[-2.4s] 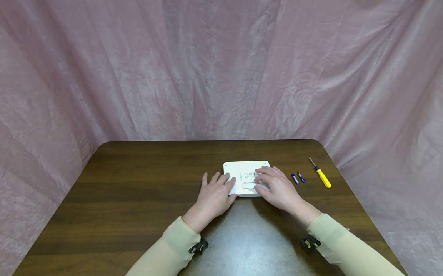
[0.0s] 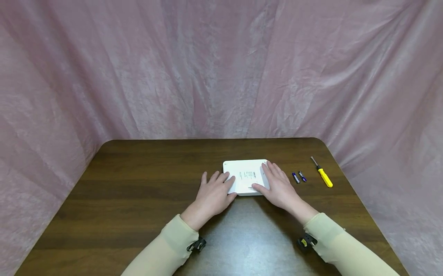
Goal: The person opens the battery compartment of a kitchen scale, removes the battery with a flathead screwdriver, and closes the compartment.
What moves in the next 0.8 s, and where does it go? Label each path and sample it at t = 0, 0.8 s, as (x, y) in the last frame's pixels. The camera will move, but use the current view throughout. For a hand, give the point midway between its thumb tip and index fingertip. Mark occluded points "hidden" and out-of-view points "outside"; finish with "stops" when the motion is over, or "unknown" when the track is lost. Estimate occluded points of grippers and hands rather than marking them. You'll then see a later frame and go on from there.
left hand: (234, 185) (228, 172)

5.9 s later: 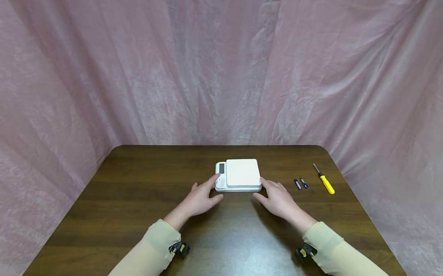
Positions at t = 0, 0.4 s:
left hand: (219, 183) (216, 173)

